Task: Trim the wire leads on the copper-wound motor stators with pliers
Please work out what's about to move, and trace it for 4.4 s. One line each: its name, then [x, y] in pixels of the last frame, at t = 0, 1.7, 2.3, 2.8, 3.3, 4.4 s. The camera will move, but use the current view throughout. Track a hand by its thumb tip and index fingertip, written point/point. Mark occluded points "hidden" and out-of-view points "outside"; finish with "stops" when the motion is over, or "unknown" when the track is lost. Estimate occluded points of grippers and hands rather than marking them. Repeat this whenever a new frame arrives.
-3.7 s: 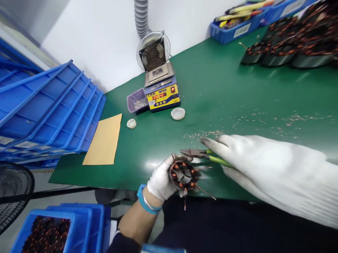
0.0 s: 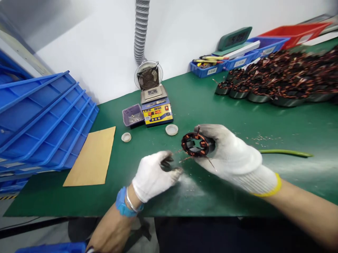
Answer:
copper-wound motor stator: [198, 145] [183, 114] [177, 123] [162, 99] [148, 79] [144, 81]
left hand: [178, 166]/[171, 155] [167, 152]/[158, 139] [167, 153]/[158, 140] [172, 156]/[165, 143] [174, 158]/[167, 143] [175, 158]/[167, 144]
right hand: [193, 148]/[189, 126] [182, 119]/[176, 110] [170, 114]/[176, 124] unknown

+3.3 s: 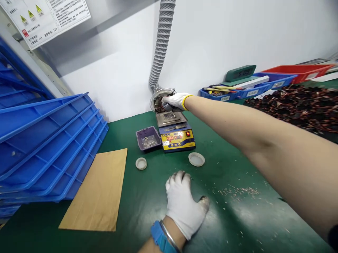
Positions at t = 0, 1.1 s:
right hand: [162, 100]/[165, 105] [168, 111]/[163, 110]

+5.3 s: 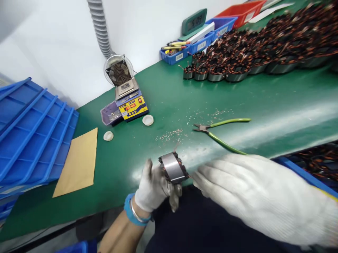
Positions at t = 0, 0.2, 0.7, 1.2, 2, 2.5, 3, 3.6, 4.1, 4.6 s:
copper-wound motor stator: hidden [171, 165] [168, 171] [165, 161] [175, 179] [168, 155] [168, 160] [167, 166] [175, 180] [165, 169]
right hand: [205, 184]/[189, 182] [203, 193]/[187, 188] [196, 162]/[190, 165] [196, 169]/[187, 168] [167, 156]/[167, 152] [174, 146]/[172, 155] [178, 143]/[176, 153] [178, 144]/[172, 139] [173, 157]/[179, 158] [167, 157]/[170, 159]

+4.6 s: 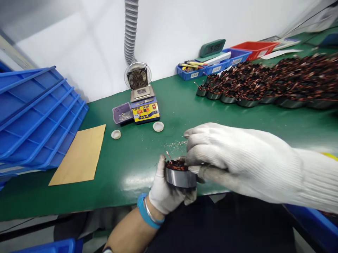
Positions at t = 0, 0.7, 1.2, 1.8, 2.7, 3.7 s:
copper-wound motor stator: [181, 174] [170, 169] [183, 181] [193, 177] [175, 166] [190, 178]
left hand: [163, 149]/[188, 166] [155, 162]/[159, 154] [158, 150]/[174, 164] [170, 154]/[187, 160] [158, 150]/[172, 153] [160, 155]/[167, 166]
right hand: [187, 162]/[189, 165] [185, 157]/[184, 158] [187, 164]/[183, 170] [198, 157]/[195, 166] [200, 156]/[197, 154] [195, 162]/[193, 170]

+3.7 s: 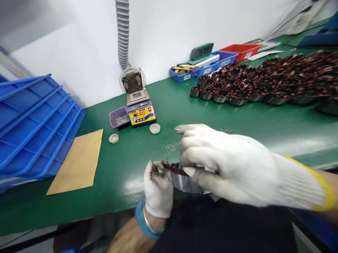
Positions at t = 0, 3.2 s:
copper-wound motor stator: [186, 178] [173, 187]
left hand: [157, 157]/[164, 167] [176, 192]/[176, 170]

